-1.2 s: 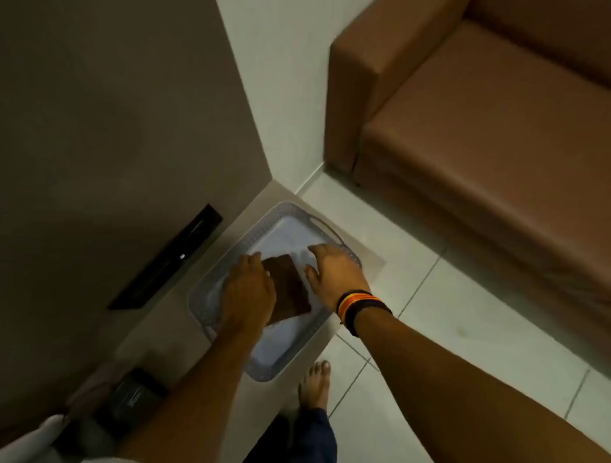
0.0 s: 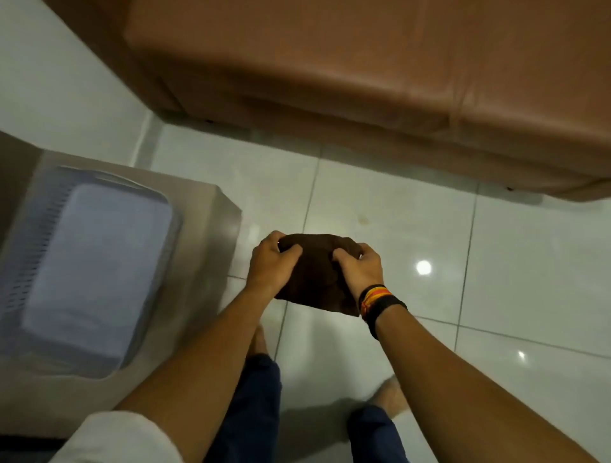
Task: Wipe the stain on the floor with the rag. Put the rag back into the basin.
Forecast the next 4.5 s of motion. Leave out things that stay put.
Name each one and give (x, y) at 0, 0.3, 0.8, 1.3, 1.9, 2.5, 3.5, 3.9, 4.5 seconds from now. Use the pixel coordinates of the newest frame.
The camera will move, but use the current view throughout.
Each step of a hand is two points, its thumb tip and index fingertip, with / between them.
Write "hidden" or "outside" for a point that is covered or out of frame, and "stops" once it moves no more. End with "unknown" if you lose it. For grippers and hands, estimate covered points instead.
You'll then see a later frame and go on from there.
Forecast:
dark brown rag: (318, 272) (365, 280) (376, 245) (380, 229) (362, 202) (338, 245) (341, 250) (337, 260) (331, 273)
left hand: (298, 245)/(293, 243) (344, 277)/(337, 272) (335, 243)/(306, 214) (323, 265)/(305, 215) (322, 264)/(305, 215) (311, 276)/(299, 224) (299, 280)/(291, 237) (331, 257)/(315, 254) (316, 254)/(311, 249)
right hand: (334, 253)/(337, 251) (379, 263)/(392, 254) (355, 240)/(372, 231) (360, 228)/(375, 218) (340, 208)/(352, 194) (324, 258)/(328, 240) (321, 250)/(342, 240) (344, 257)/(361, 254) (344, 274)/(346, 262)

